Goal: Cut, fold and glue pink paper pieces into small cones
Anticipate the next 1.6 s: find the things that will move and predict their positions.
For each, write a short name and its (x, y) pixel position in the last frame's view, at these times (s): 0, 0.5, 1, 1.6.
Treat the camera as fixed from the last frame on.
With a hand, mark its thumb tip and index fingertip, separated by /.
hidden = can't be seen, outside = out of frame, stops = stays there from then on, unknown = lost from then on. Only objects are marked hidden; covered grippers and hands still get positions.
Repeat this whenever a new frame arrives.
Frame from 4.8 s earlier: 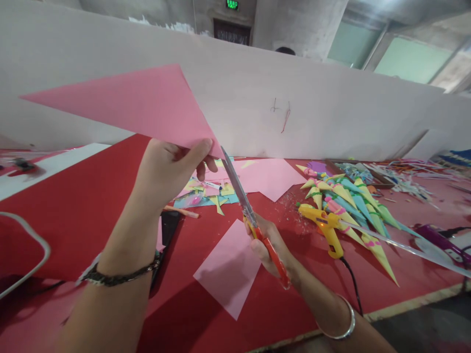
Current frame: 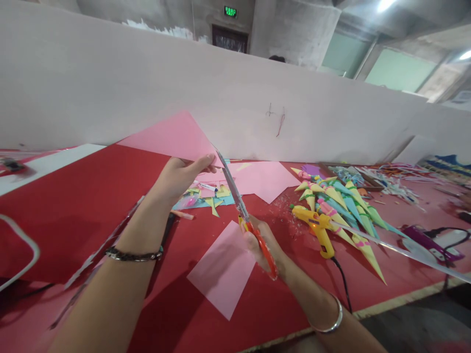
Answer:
folded pink paper triangle: hidden (183, 141) (187, 143) (208, 156)
right hand: (240, 235)/(250, 239) (239, 238)/(244, 232) (240, 234)/(245, 232) (247, 227)/(251, 233)

